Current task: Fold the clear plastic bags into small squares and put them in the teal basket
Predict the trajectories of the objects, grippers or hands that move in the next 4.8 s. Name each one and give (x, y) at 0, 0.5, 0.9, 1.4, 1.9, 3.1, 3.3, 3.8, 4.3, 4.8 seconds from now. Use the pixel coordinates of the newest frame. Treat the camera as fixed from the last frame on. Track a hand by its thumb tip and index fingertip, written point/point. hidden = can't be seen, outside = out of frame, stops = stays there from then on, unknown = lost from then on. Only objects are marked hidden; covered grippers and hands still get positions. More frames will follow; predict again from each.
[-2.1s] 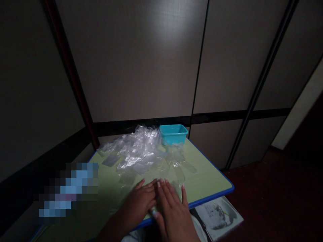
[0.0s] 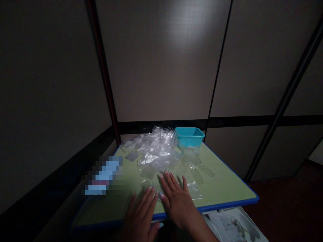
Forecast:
clear plastic glove-shaped bag: (167, 193) (168, 193) (166, 193) (166, 192) (167, 192) (163, 190) (163, 190) (167, 188) (172, 189) (168, 191)
left hand: (155, 219)/(160, 196) (171, 222)/(167, 194) (152, 217)/(153, 196) (150, 212)/(151, 191) (167, 202)/(169, 183) (156, 197)/(157, 182) (156, 198)/(157, 182) (155, 197)/(157, 181) (181, 204)/(180, 183) (158, 197)/(158, 182)

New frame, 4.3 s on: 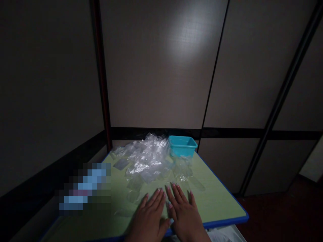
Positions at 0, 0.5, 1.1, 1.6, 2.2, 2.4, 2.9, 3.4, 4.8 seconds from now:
clear plastic glove-shaped bag: (159, 204) (154, 205) (154, 205) (153, 204) (146, 204) (143, 204) (145, 206) (149, 205) (149, 204)
left hand: (167, 222)/(168, 196) (143, 213)/(145, 194) (133, 210)/(138, 192) (133, 210)/(138, 192) (125, 215)/(130, 196) (124, 215)/(130, 196) (124, 212)/(125, 192) (168, 220)/(167, 196) (135, 209)/(133, 189)
right hand: (169, 203)/(166, 188) (168, 205)/(167, 188) (173, 203)/(174, 187) (175, 204)/(176, 187) (131, 214)/(137, 192) (148, 208)/(150, 191) (160, 208)/(163, 188) (164, 220)/(164, 189) (154, 222)/(164, 189)

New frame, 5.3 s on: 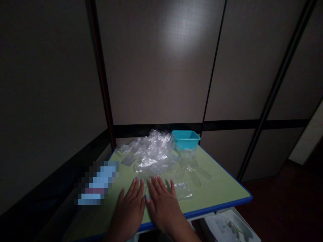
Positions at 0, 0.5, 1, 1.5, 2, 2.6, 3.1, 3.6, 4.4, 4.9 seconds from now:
clear plastic glove-shaped bag: (160, 193) (159, 194) (158, 194) (162, 193) (164, 193) (160, 194) (167, 194) (167, 193) stops
left hand: (143, 199)/(145, 184) (144, 198)/(145, 183) (143, 198)/(145, 183) (162, 214)/(165, 191) (164, 217)/(162, 193) (144, 209)/(141, 190) (167, 223)/(164, 193) (177, 223)/(162, 183) stops
right hand: (148, 198)/(148, 181) (167, 193)/(166, 178) (170, 193)/(171, 177) (171, 193)/(171, 177) (171, 193)/(171, 177) (170, 193)/(171, 177) (189, 183)/(188, 180) (183, 183)/(185, 182) (184, 182)/(185, 178) (179, 183)/(180, 181)

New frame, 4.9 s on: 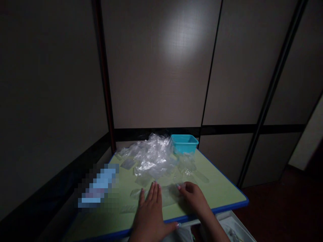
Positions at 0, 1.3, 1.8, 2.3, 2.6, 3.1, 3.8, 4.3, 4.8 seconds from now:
clear plastic glove-shaped bag: (164, 194) (151, 187) (153, 187) (155, 189) (153, 187) (151, 186) (147, 193) (146, 197) (141, 204)
left hand: (177, 226)/(161, 187) (176, 220)/(169, 186) (166, 213)/(166, 184) (165, 218)/(165, 188) (170, 221)/(171, 187) (167, 232)/(165, 191) (139, 196)/(141, 206) (142, 187)/(140, 198) (132, 197)/(130, 207)
right hand: (177, 186)/(178, 185) (154, 190)/(156, 179) (159, 195)/(160, 182) (163, 193)/(160, 182) (162, 193)/(163, 180) (159, 192)/(161, 179) (160, 199)/(158, 178) (158, 200)/(154, 179) (159, 200)/(155, 179)

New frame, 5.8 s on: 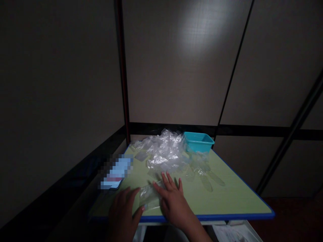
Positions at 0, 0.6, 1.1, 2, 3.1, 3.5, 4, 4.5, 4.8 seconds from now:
clear plastic glove-shaped bag: (150, 194) (150, 193) (151, 192) (150, 194) (156, 191) (160, 192) stops
left hand: (137, 204)/(139, 190) (135, 204)/(139, 194) (142, 219)/(147, 206) (141, 218)/(146, 207) (160, 203)/(158, 183) (160, 206)/(157, 183) (160, 203)/(159, 184) (161, 204)/(162, 185) (161, 205)/(162, 186)
right hand: (166, 201)/(154, 182) (163, 203)/(149, 194) (164, 203)/(149, 195) (161, 204)/(149, 198) (162, 206)/(150, 197) (174, 202)/(166, 190) (169, 216)/(161, 201) (161, 212)/(163, 188) (164, 215)/(163, 194)

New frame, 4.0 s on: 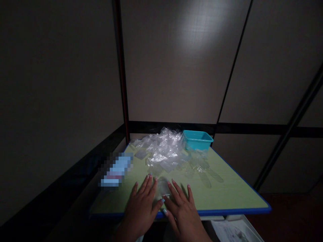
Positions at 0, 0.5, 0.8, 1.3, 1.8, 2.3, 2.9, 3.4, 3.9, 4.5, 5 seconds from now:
left hand: (160, 199)/(159, 181) (160, 200)/(161, 182) (161, 201)/(162, 183) (160, 201)/(160, 182) (162, 204)/(158, 181) (162, 224)/(156, 181) (163, 222)/(158, 182) (168, 232)/(162, 183) (172, 240)/(165, 185) (160, 218)/(152, 182) (165, 229)/(161, 181)
right hand: (169, 212)/(161, 198) (160, 208)/(163, 185) (164, 211)/(162, 191) (166, 211)/(159, 193) (164, 202)/(160, 186) (160, 199)/(162, 180) unknown

